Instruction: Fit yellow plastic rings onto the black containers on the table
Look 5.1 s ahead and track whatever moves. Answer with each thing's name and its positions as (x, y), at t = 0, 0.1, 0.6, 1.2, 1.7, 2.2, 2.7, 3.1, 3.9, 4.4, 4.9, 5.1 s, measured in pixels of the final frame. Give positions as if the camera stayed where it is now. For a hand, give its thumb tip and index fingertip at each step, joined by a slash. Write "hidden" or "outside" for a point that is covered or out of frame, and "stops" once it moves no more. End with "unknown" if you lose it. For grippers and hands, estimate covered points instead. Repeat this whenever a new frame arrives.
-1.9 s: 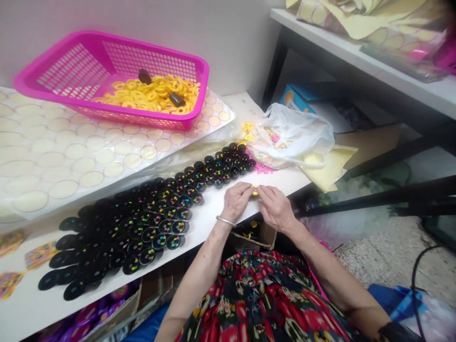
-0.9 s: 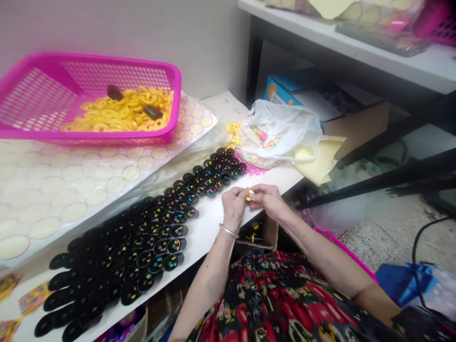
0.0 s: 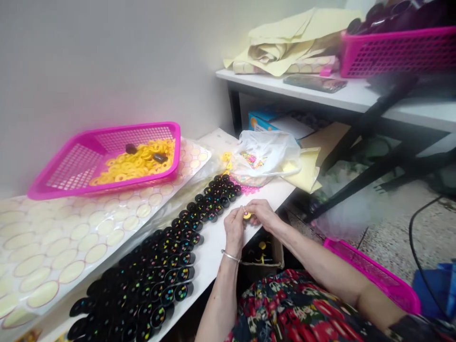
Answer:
black container: (246, 219) (246, 218) (247, 216) (245, 226) (255, 239) (265, 247) (274, 252) (267, 254) (261, 255) (262, 245) hidden hidden
yellow plastic ring: (247, 216) (247, 215) (246, 211) (244, 221) (257, 236) (267, 244) (280, 255) (273, 255) (259, 253) (261, 247) hidden hidden
black container: hidden hidden hidden hidden hidden hidden hidden hidden hidden (215, 220) (231, 220) (234, 220)
left hand: (245, 206)/(247, 213) (244, 205)/(246, 215) (252, 212)/(251, 211) (253, 225)/(249, 219) (261, 241)/(263, 233) (269, 247)/(272, 241) (269, 255)/(277, 241) (268, 256)/(271, 238) (218, 224)/(216, 224) (219, 220)/(218, 227) (234, 223)/(230, 218) (236, 223)/(234, 220)
right hand: (245, 208)/(245, 210) (245, 209)/(245, 212) (247, 201)/(248, 211) (256, 216)/(250, 214) (258, 241)/(248, 228) (267, 256)/(254, 236) (281, 271)/(263, 240) (275, 263)/(261, 246) (266, 259)/(260, 257) (263, 244)/(259, 242) (231, 166)/(229, 167) (241, 178)/(242, 183)

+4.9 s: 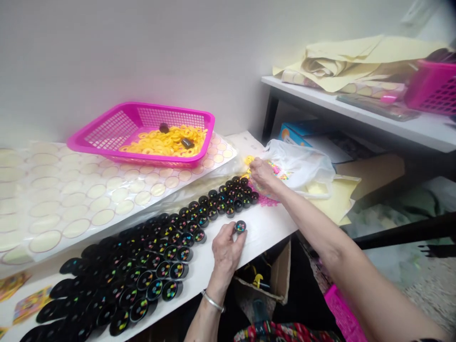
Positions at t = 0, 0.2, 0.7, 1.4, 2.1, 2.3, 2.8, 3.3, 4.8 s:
left hand: (242, 232)/(239, 225) (244, 233)/(243, 228) (248, 235)/(245, 231) (249, 234)/(246, 230) stops
right hand: (254, 170)/(251, 171) (262, 186)/(261, 191) (272, 206)/(267, 208) (275, 214)/(273, 217) (278, 211)/(278, 215) (282, 209)/(279, 213) (254, 226)/(253, 230) (248, 229)/(248, 234) (253, 191)/(252, 184)

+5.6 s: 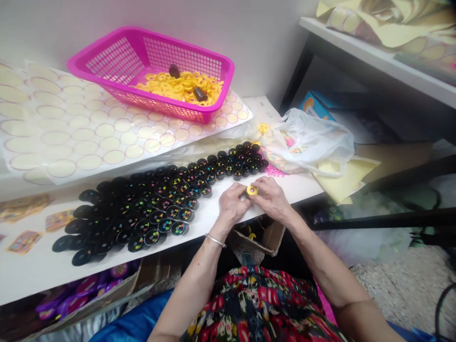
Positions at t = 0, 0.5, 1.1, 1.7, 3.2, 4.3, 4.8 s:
black container: (250, 194) (251, 194) (253, 197) (251, 198) (249, 196) (280, 242) (278, 246)
yellow plastic ring: (252, 191) (253, 190) (256, 195) (253, 195) (254, 193) (285, 240) (282, 244)
left hand: (249, 198)/(251, 191) (249, 185)/(252, 191) (251, 185)/(253, 192) (253, 184)/(252, 192) (255, 202)/(251, 185) (289, 246)/(293, 238) (283, 247)/(289, 244)
right hand: (252, 195)/(248, 189) (254, 193)/(253, 184) (254, 180)/(253, 192) (252, 182)/(252, 190) (262, 206)/(263, 199) (283, 250)/(274, 227) (279, 246)/(271, 237)

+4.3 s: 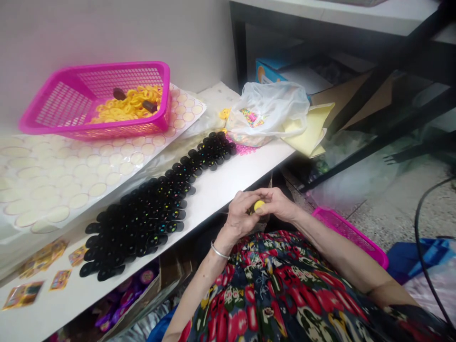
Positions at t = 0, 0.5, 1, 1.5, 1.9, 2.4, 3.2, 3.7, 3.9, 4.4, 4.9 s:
black container: (255, 208) (254, 212) (253, 216) (246, 210) (251, 211) hidden hidden hidden hidden hidden hidden
yellow plastic ring: (259, 205) (258, 209) (256, 212) (252, 213) (250, 213) hidden hidden hidden hidden hidden hidden
black container: hidden hidden hidden (209, 167) (212, 169) (228, 174) stops
left hand: (264, 209)/(265, 201) (260, 212)/(263, 207) (257, 213)/(261, 210) (214, 170)/(210, 173) (216, 170)/(214, 177) (230, 176)/(229, 177) stops
right hand: (257, 214)/(249, 198) (253, 212)/(249, 207) (250, 217)/(247, 209) (252, 213)/(248, 212) (257, 214)/(253, 215) (255, 151)/(253, 154) (251, 162)/(251, 163) (227, 170)/(227, 174) (228, 171)/(229, 175) (229, 169)/(228, 170) (252, 123)/(250, 126)

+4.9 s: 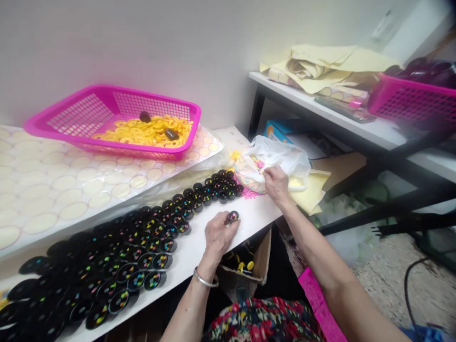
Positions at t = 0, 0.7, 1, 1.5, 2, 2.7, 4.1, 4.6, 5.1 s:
yellow plastic ring: hidden hidden hidden hidden hidden hidden (259, 199) (250, 211) (234, 215)
right hand: (266, 173)/(262, 175) (235, 171)/(234, 169) (234, 169)/(234, 169) (235, 168)/(235, 168) (235, 167)/(235, 167) (234, 168)/(234, 167) (259, 204)/(258, 209) (248, 214)/(253, 212) (233, 222)/(231, 215)

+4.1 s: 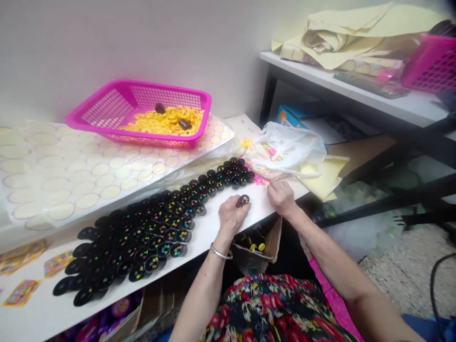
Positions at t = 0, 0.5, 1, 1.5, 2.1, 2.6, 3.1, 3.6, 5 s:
black container: (243, 200) (244, 202) (241, 204) (239, 205) (245, 205) (245, 205) (245, 203) (247, 210) (256, 237)
yellow plastic ring: (269, 184) (261, 195) (245, 198) (242, 198) (247, 202) (246, 201) (246, 200) (248, 205) (264, 238)
left hand: (248, 204)/(244, 206) (249, 206)/(245, 207) (246, 206)/(245, 207) (238, 201)/(241, 202) (245, 194)/(247, 202) (244, 193)/(244, 203) (245, 194)/(244, 203) (258, 211)/(252, 204) (266, 249)/(271, 232)
right hand: (269, 189)/(268, 194) (258, 198)/(263, 197) (244, 204)/(242, 198) (242, 203)/(240, 202) (247, 191)/(245, 200) (244, 192)/(244, 198) (246, 196)/(246, 198) (250, 202)/(250, 203) (265, 242)/(252, 222)

